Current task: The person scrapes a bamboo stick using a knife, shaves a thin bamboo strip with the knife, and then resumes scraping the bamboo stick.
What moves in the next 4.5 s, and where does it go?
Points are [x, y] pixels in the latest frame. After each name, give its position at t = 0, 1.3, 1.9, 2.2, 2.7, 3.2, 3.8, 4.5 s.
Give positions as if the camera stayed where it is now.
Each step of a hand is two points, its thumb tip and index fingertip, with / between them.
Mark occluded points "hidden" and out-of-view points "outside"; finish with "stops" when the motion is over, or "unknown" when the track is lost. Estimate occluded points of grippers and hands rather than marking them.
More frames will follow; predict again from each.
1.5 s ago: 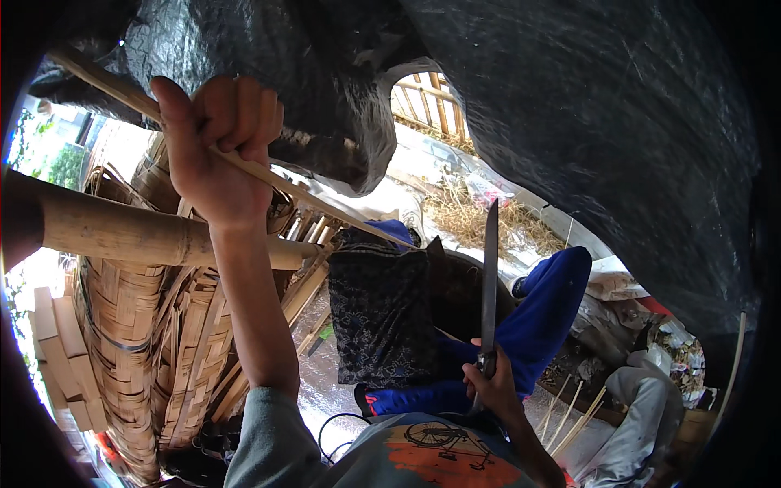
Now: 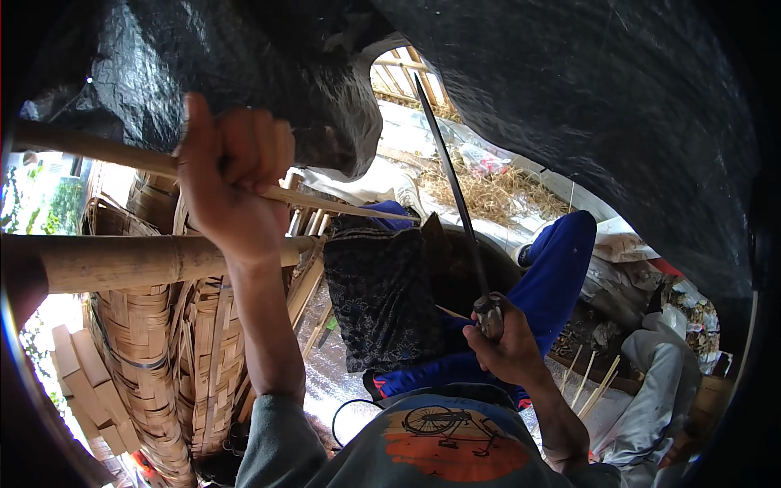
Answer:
long steel knife: [461, 213] [467, 230] [413, 236] [393, 242] [395, 234] [406, 254] [435, 250] [403, 247]
thin bamboo stick: [232, 179] [259, 174] [250, 203] [255, 212] [264, 217] [272, 227] [268, 209] [278, 215]
left hand: [175, 114]/[224, 185] [249, 108]/[277, 181] [216, 161]/[269, 208] [226, 167]/[274, 216] [234, 178]/[282, 227] [217, 187]/[264, 232] [176, 219]/[257, 209] [172, 236]/[254, 225]
right hand: [467, 332]/[476, 318] [476, 345]/[484, 330] [433, 365]/[438, 350] [423, 369]/[422, 352] [423, 362]/[421, 346] [416, 348]/[423, 336] [446, 339]/[451, 330] [418, 343]/[423, 329]

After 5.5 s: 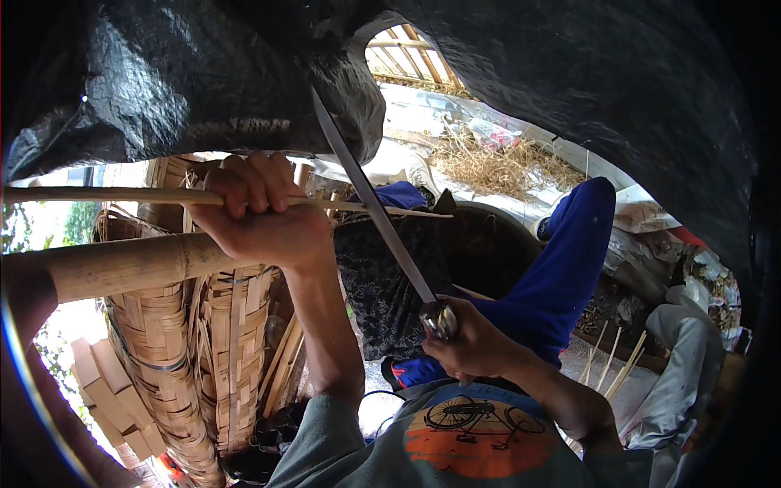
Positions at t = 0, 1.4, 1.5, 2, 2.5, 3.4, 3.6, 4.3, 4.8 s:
long steel knife: [384, 227] [433, 242] [437, 249] [458, 245] [432, 247] [414, 219] [394, 213] [412, 225] [411, 225]
thin bamboo stick: [238, 199] [326, 225] [315, 229] [296, 219] [301, 232] [337, 232] [338, 231] [318, 220] [334, 200]
left hand: [177, 203]/[239, 211] [131, 246]/[207, 269] [126, 249]/[205, 262] [141, 245]/[201, 253] [148, 270]/[204, 275] [171, 296]/[251, 292] [177, 297]/[258, 291] [159, 228]/[238, 232] [202, 198]/[289, 201]
right hand: [420, 344]/[427, 334] [462, 321]/[457, 307] [465, 319]/[460, 299] [460, 293]/[464, 286] [451, 305]/[457, 295] [460, 285]/[465, 265] [450, 296]/[457, 277] [450, 308]/[457, 280] [448, 313]/[457, 287]

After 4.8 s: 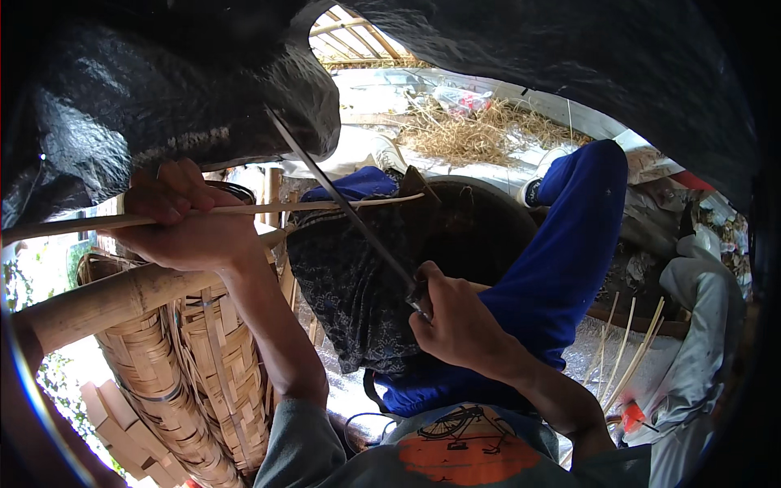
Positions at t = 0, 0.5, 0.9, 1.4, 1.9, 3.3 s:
long steel knife: [355, 217] [331, 202] [350, 208] [351, 202] [357, 177] [369, 171]
left hand: [96, 242]/[170, 226] [100, 264]/[169, 226] [107, 271]/[175, 234] [111, 256]/[181, 234] [110, 253]/[184, 235] [118, 215]/[199, 217]
right hand: [417, 315]/[424, 282] [405, 307]/[413, 271] [424, 295]/[430, 261] [416, 303]/[421, 266] [429, 292]/[432, 257] [449, 301]/[453, 268]

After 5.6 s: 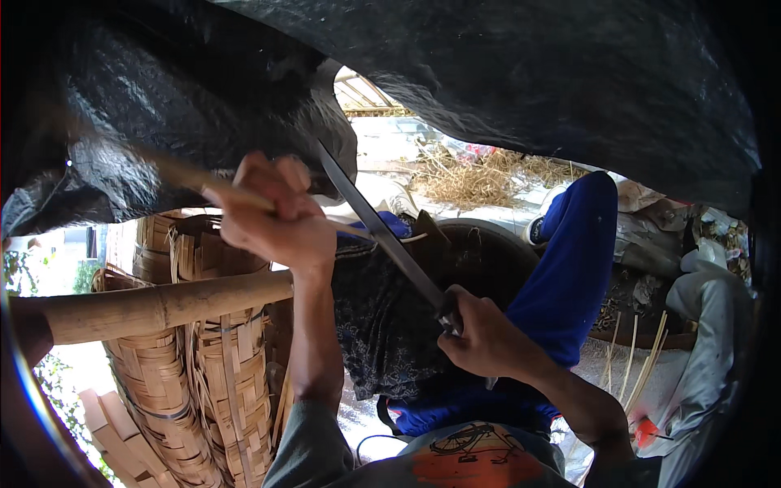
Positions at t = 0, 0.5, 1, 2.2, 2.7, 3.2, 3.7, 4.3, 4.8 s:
long steel knife: [390, 243] [452, 201] [417, 229] [402, 209] [410, 208] [426, 228] [402, 256] [381, 226] [384, 245]
thin bamboo stick: [250, 199] [270, 249] [275, 233] [267, 227] [285, 251] [284, 222] [291, 226] [282, 226] [273, 214]
left hand: [184, 221]/[261, 220] [161, 257]/[241, 256] [219, 246]/[296, 235] [243, 191]/[277, 232] [249, 220]/[287, 252] [241, 187]/[281, 226] [260, 197]/[302, 229] [265, 198]/[297, 230] [275, 195]/[305, 230]
right hand: [443, 330]/[452, 302] [480, 315]/[490, 285] [462, 337]/[469, 309] [445, 323]/[453, 292] [451, 324]/[457, 292] [468, 334]/[473, 306] [447, 337]/[453, 316] [443, 330]/[445, 296] [439, 336]/[444, 305]

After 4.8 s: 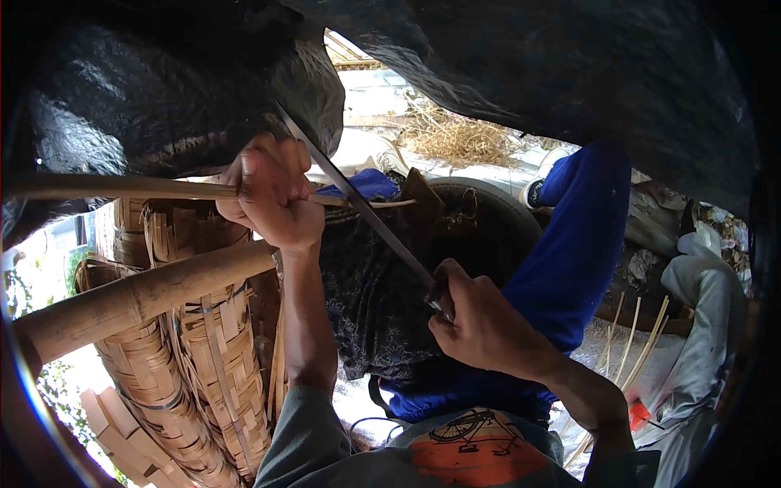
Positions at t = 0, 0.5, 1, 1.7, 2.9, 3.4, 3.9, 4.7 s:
long steel knife: [370, 216] [392, 217] [375, 189] [382, 209] [410, 216] [421, 219] [431, 205] [421, 174]
thin bamboo stick: [228, 192] [223, 205] [220, 205] [209, 196] [210, 192] [236, 198] [239, 201] [251, 166]
left hand: [227, 167]/[271, 206] [220, 175]/[262, 211] [222, 168]/[262, 208] [230, 159]/[264, 193] [218, 159]/[250, 201] [194, 161]/[235, 200] [184, 170]/[220, 208] [196, 131]/[233, 171]
right hand: [434, 320]/[441, 285] [451, 311]/[455, 288] [428, 316]/[439, 287] [434, 308]/[443, 275] [438, 293]/[447, 274] [445, 281]/[456, 268] [457, 268]/[469, 258] [455, 250]/[466, 237]

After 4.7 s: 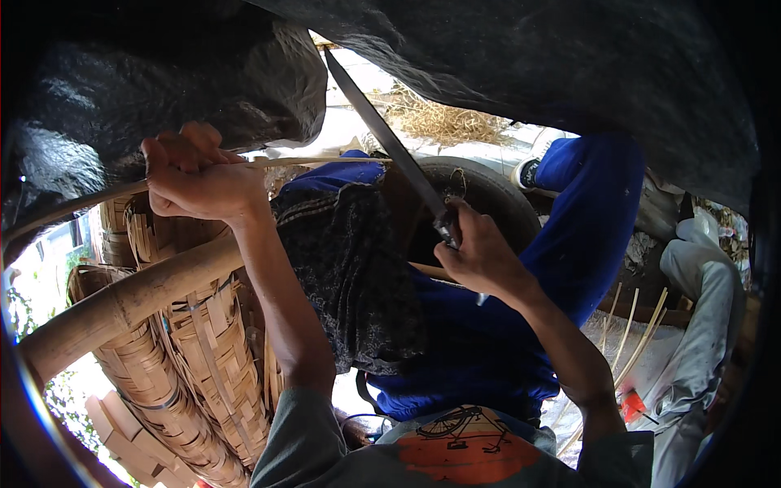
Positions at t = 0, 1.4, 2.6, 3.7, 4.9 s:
long steel knife: [403, 160] [422, 164] [344, 255] [359, 281] [347, 290]
thin bamboo stick: [207, 171] [275, 320] [350, 322] [363, 308] [354, 318]
left hand: [146, 142]/[189, 179] [245, 332]/[278, 333] [312, 428]/[310, 421] [359, 323]/[372, 357] [353, 345]/[365, 368]
right hand: [442, 242]/[454, 227] [454, 224]/[471, 205] [406, 288]/[418, 270] [423, 309]/[444, 299] [410, 311]/[433, 298]

